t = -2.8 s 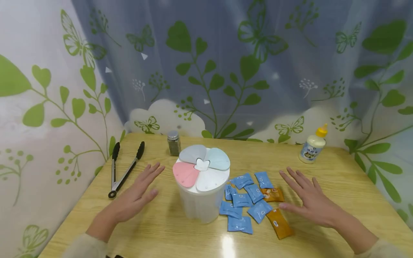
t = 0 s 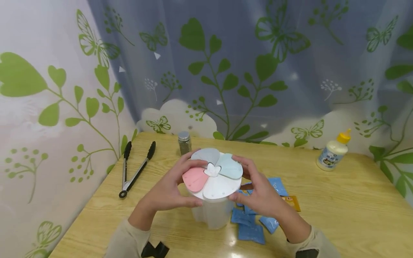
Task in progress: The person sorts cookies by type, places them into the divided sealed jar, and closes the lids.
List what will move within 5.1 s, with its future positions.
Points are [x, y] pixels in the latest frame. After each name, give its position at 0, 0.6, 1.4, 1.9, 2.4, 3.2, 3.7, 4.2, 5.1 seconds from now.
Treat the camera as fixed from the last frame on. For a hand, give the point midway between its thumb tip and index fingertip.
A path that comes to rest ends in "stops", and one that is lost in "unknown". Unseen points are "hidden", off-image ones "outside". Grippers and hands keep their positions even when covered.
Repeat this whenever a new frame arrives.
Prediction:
left hand: [206, 179] [207, 180] [200, 162] stops
right hand: [230, 172] [230, 172] [231, 172] [241, 172] [251, 171] [267, 175] [271, 178] [272, 179] [268, 173]

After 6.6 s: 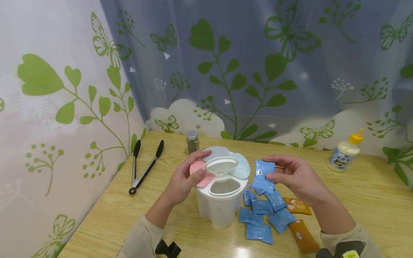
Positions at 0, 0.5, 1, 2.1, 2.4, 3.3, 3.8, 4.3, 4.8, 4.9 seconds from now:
blue cookie packet: [264, 176] [249, 170] [238, 170] [229, 181] hidden hidden hidden hidden hidden hidden
right hand: [262, 166] [251, 161] [242, 164] [234, 177] [238, 177] [265, 172] [268, 171] [267, 171] [265, 173] [265, 174]

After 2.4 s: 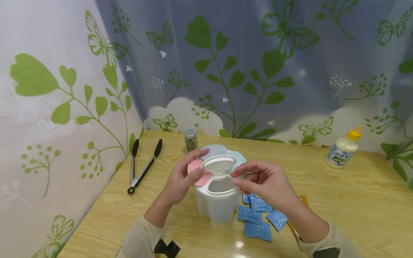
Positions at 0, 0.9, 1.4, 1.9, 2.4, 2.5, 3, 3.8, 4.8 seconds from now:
blue cookie packet: [258, 185] [258, 185] [258, 185] [258, 185] [258, 185] [258, 185] [260, 182] [265, 178] [268, 170]
right hand: [235, 176] [263, 170] [267, 169] [265, 169] [264, 171] [264, 172] [263, 176] [263, 178] [267, 168]

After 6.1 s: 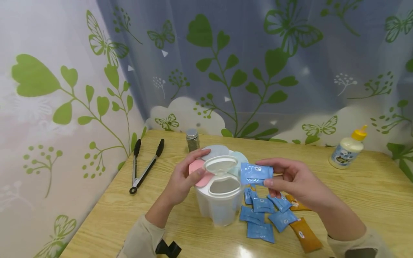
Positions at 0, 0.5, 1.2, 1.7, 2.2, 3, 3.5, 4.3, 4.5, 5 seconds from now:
blue cookie packet: [256, 174] [244, 176] [232, 181] hidden hidden hidden hidden hidden hidden hidden
blue cookie packet: [283, 219] [283, 219] [283, 219] [283, 219] [283, 219] [283, 219] [283, 219] [283, 219] [283, 219] [285, 228]
right hand: [259, 171] [248, 173] [240, 175] [242, 175] [258, 179] [268, 183] [270, 187] [272, 191] [271, 191] [269, 194]

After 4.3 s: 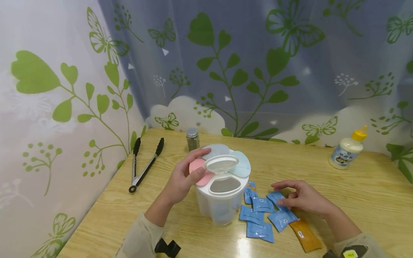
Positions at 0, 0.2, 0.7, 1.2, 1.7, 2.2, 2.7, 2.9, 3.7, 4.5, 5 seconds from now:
blue cookie packet: [278, 200] [278, 200] [280, 199] [281, 197] [280, 193] [277, 191] [272, 190] [271, 190] [249, 173] [232, 173] [225, 186]
blue cookie packet: [283, 219] [283, 219] [285, 228] stops
right hand: [271, 191] [271, 191] [269, 194] [272, 185] [272, 182] [270, 180] [266, 178] [265, 177] [247, 163] [233, 166] [232, 173]

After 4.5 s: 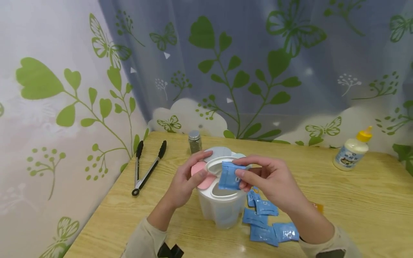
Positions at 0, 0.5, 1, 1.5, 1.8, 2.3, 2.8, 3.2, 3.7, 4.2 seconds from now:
blue cookie packet: [232, 176] [226, 190] hidden hidden hidden hidden hidden hidden hidden hidden
right hand: [235, 168] [234, 175] [239, 176] [252, 180] [259, 178] [257, 172] [251, 180] [250, 183] stops

